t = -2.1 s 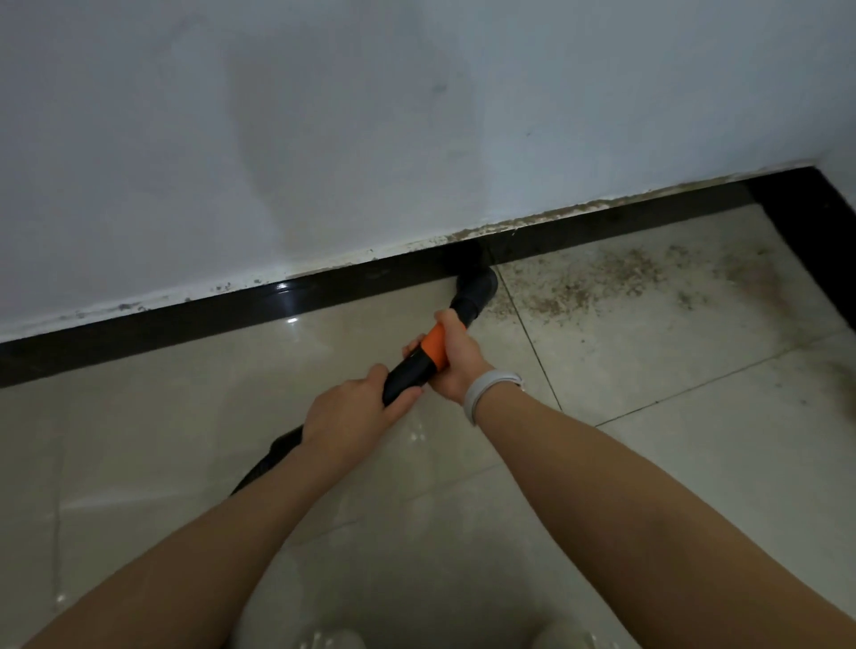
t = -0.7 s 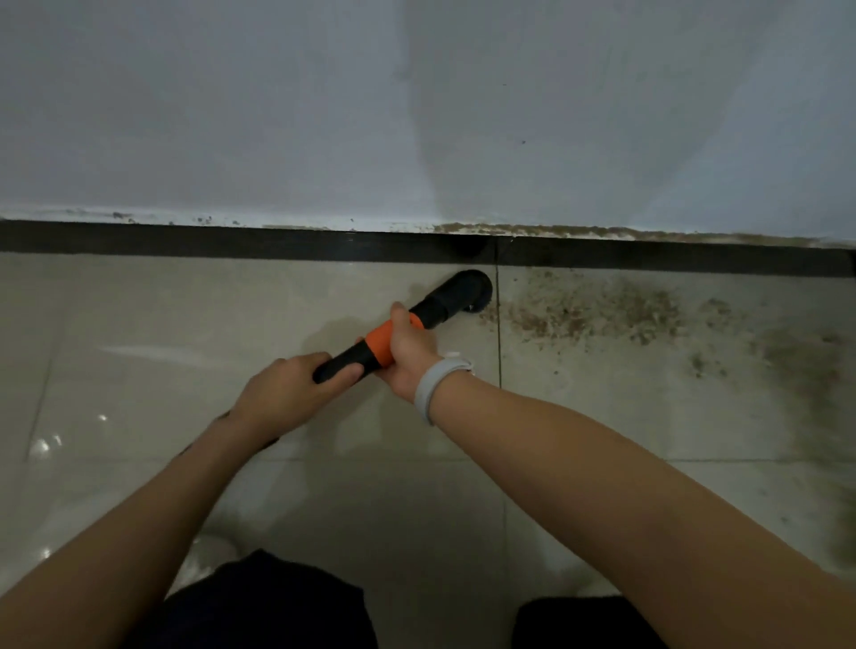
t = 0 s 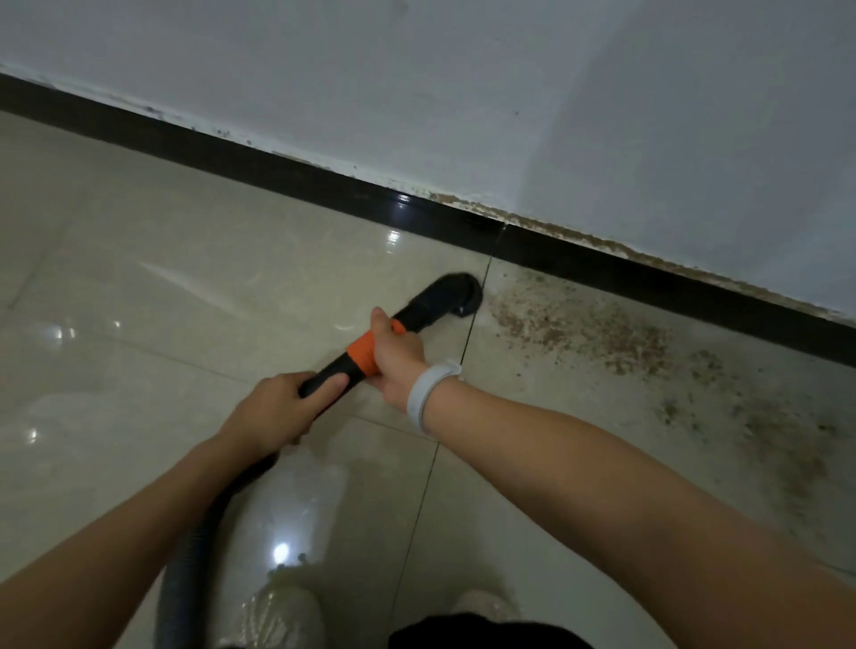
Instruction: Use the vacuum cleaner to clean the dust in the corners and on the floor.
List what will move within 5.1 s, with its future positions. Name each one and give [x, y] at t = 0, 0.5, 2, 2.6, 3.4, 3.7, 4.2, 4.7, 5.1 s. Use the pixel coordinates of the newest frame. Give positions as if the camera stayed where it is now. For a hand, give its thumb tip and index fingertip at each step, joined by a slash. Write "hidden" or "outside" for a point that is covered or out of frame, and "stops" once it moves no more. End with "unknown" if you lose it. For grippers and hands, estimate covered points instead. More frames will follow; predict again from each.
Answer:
black and orange vacuum wand with hose: [365, 353] [370, 396] [437, 339] [495, 355] [541, 353] [607, 373] [683, 389] [773, 409] [839, 434]
left hand: [348, 375]/[319, 409] [346, 426]/[319, 451] [407, 387]/[386, 393] [462, 397]/[435, 397] [514, 392]/[483, 380] [580, 415]/[543, 397] [651, 424]/[614, 400] [709, 446]/[678, 403] [742, 463]/[718, 422]
right hand: [373, 310]/[373, 330] [384, 355]/[379, 375] [454, 283]/[448, 305] [513, 307]/[504, 325] [539, 320]/[535, 332] [603, 341]/[597, 352] [679, 359]/[677, 368] [769, 378]/[761, 387] [839, 400]/[830, 412]

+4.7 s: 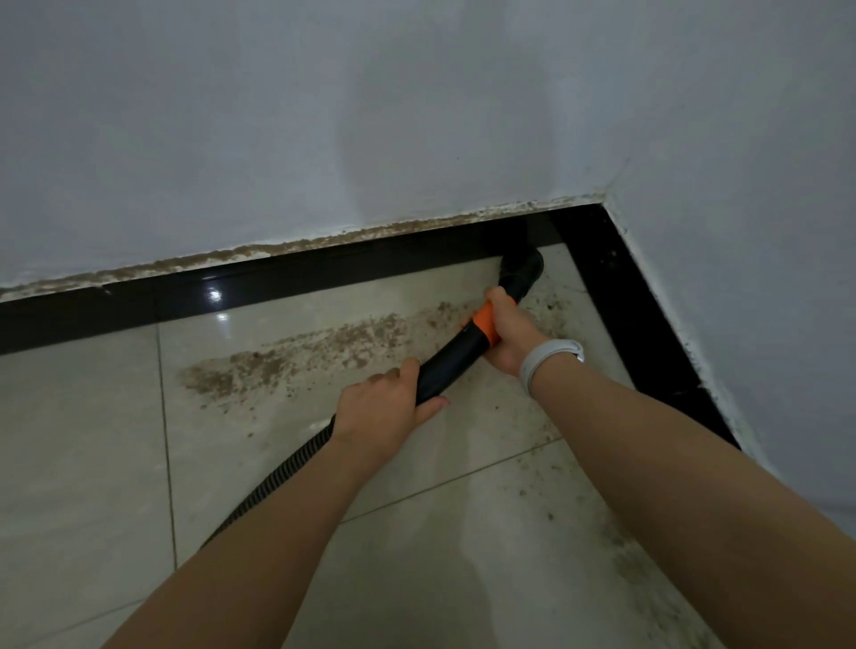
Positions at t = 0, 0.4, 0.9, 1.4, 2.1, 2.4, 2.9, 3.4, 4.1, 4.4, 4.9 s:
black and orange vacuum wand with hose: [486, 322] [541, 313] [478, 340] [245, 414] [34, 521] [50, 586] outside [22, 546] [33, 534] [43, 548] [104, 539]
left hand: [448, 392]/[413, 366] [486, 388]/[457, 360] [447, 397]/[417, 374] [234, 456]/[205, 482] [32, 562]/[33, 583] [43, 639]/outside outside [5, 588]/[4, 633] [22, 569]/[20, 619] [24, 590]/[15, 640] outside
right hand: [475, 296]/[477, 306] [533, 283]/[533, 297] [470, 304]/[471, 322] [225, 369]/[237, 386] [29, 451]/[29, 485] [58, 506]/[78, 535] [121, 576]/[146, 593] [23, 472]/[52, 492] [46, 457]/[41, 492] [58, 468]/[48, 504] [118, 453]/[139, 475]

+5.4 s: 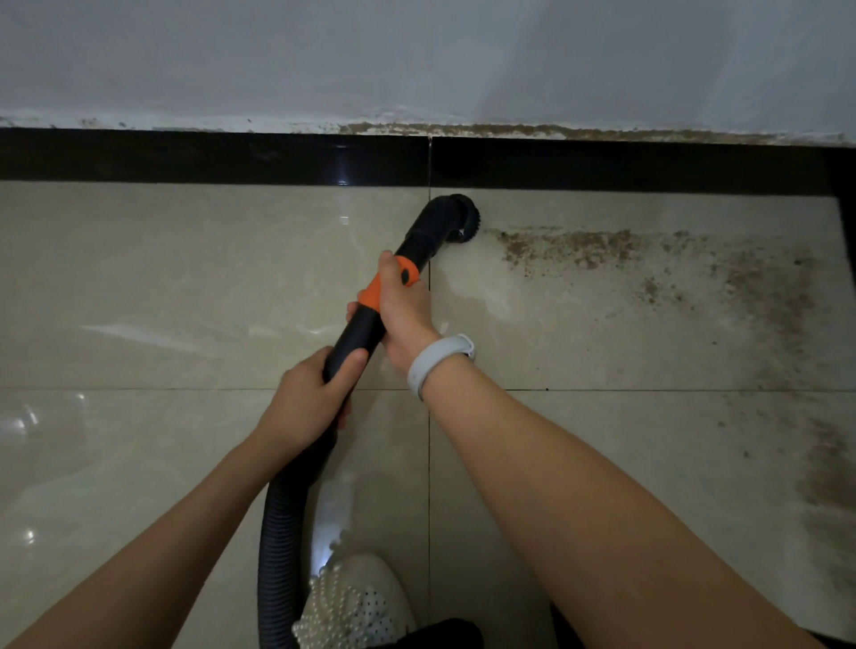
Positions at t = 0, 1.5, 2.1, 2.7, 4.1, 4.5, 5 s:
black and orange vacuum wand with hose: [377, 293] [459, 325] [461, 284] [532, 367] [580, 338] [550, 307] [560, 265]
left hand: [361, 350]/[348, 380] [426, 379]/[403, 398] [438, 340]/[416, 363] [497, 421]/[472, 432] [553, 385]/[518, 400] [526, 355]/[498, 376] [541, 312]/[513, 338]
right hand: [378, 257]/[374, 284] [481, 293]/[460, 314] [475, 250]/[460, 273] [557, 337]/[540, 357] [599, 309]/[581, 328] [567, 276]/[548, 297] [575, 234]/[554, 256]

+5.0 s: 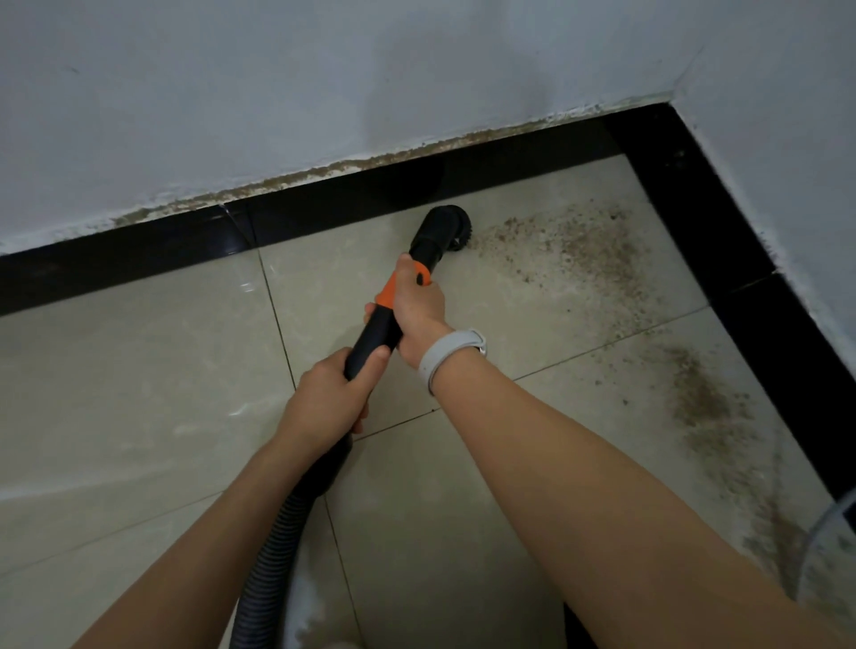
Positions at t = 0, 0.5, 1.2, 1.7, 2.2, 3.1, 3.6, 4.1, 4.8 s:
black and orange vacuum wand with hose: [392, 292] [451, 324] [404, 284] [455, 279] [522, 325] [468, 270] [519, 257] [583, 230] [616, 236]
left hand: [382, 346]/[369, 378] [435, 380]/[412, 406] [397, 337]/[383, 371] [447, 328]/[425, 361] [506, 372]/[476, 397] [465, 316]/[447, 348] [512, 304]/[492, 333] [581, 266]/[550, 297] [607, 276]/[566, 291]
right hand: [397, 257]/[391, 282] [463, 292]/[452, 315] [411, 249]/[406, 274] [465, 248]/[453, 271] [539, 296]/[523, 317] [479, 235]/[469, 259] [530, 226]/[515, 249] [593, 200]/[569, 225] [625, 206]/[601, 226]

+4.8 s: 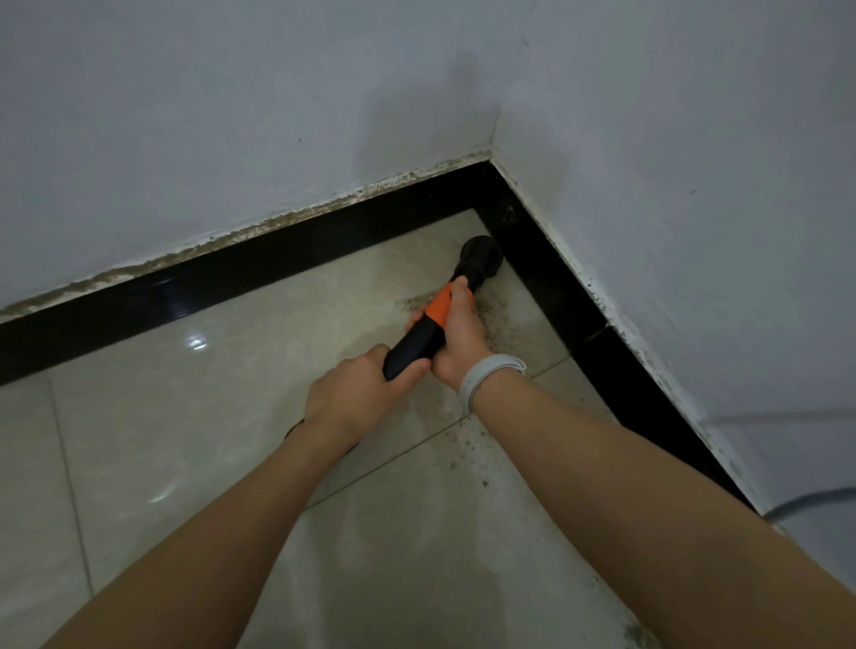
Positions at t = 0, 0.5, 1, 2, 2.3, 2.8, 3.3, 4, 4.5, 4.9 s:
black and orange vacuum wand with hose: [439, 309] [375, 334] [281, 390] [358, 372] [393, 353] [440, 342] [432, 365] [314, 435] [370, 419] [418, 385]
left hand: [426, 358]/[392, 377] [356, 387]/[327, 415] [266, 455]/[247, 496] [345, 429]/[324, 468] [379, 406]/[361, 443] [428, 390]/[404, 422] [408, 421]/[370, 447] [278, 499]/[254, 530] [339, 476]/[315, 509] [397, 437]/[371, 468]
right hand: [447, 275]/[431, 296] [382, 298]/[366, 324] [288, 344]/[291, 370] [368, 330]/[368, 355] [402, 314]/[395, 340] [449, 305]/[431, 330] [439, 325]/[419, 351] [321, 388]/[314, 418] [379, 376]/[371, 402] [430, 346]/[416, 372]

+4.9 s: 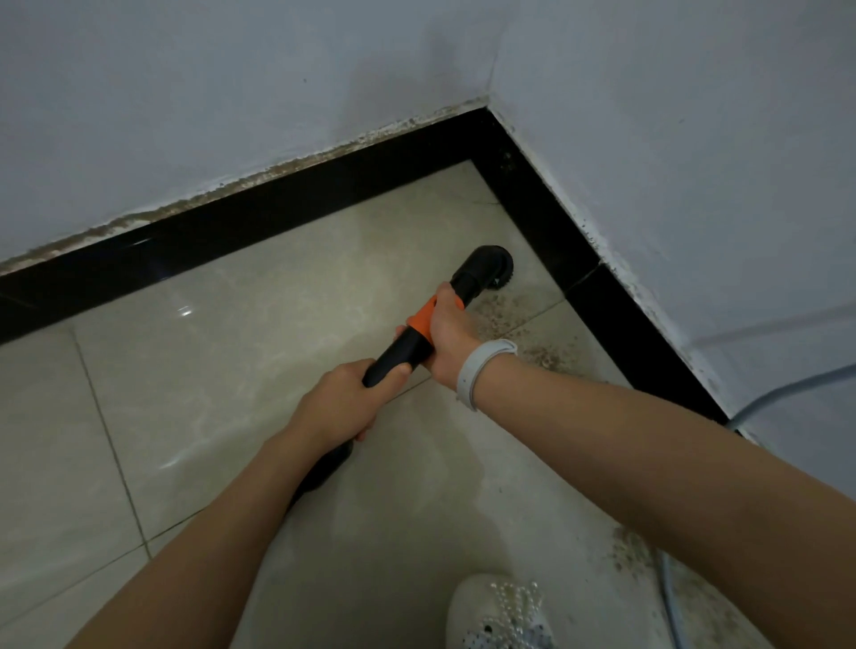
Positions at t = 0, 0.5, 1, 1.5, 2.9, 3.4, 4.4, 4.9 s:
black and orange vacuum wand with hose: [424, 320] [469, 303] [498, 345] [468, 387] [433, 395] [502, 356] [257, 469] [188, 467]
left hand: [407, 363]/[384, 394] [456, 343]/[430, 372] [471, 391]/[434, 405] [429, 439]/[391, 432] [442, 416]/[408, 433] [460, 430]/[427, 418] [270, 481]/[232, 478] [202, 464]/[175, 466]
right hand: [434, 286]/[421, 311] [480, 272]/[467, 296] [504, 312]/[485, 332] [485, 340]/[478, 356] [441, 344]/[435, 363] [507, 307]/[504, 323] [275, 389]/[278, 420] [288, 458]/[297, 415]

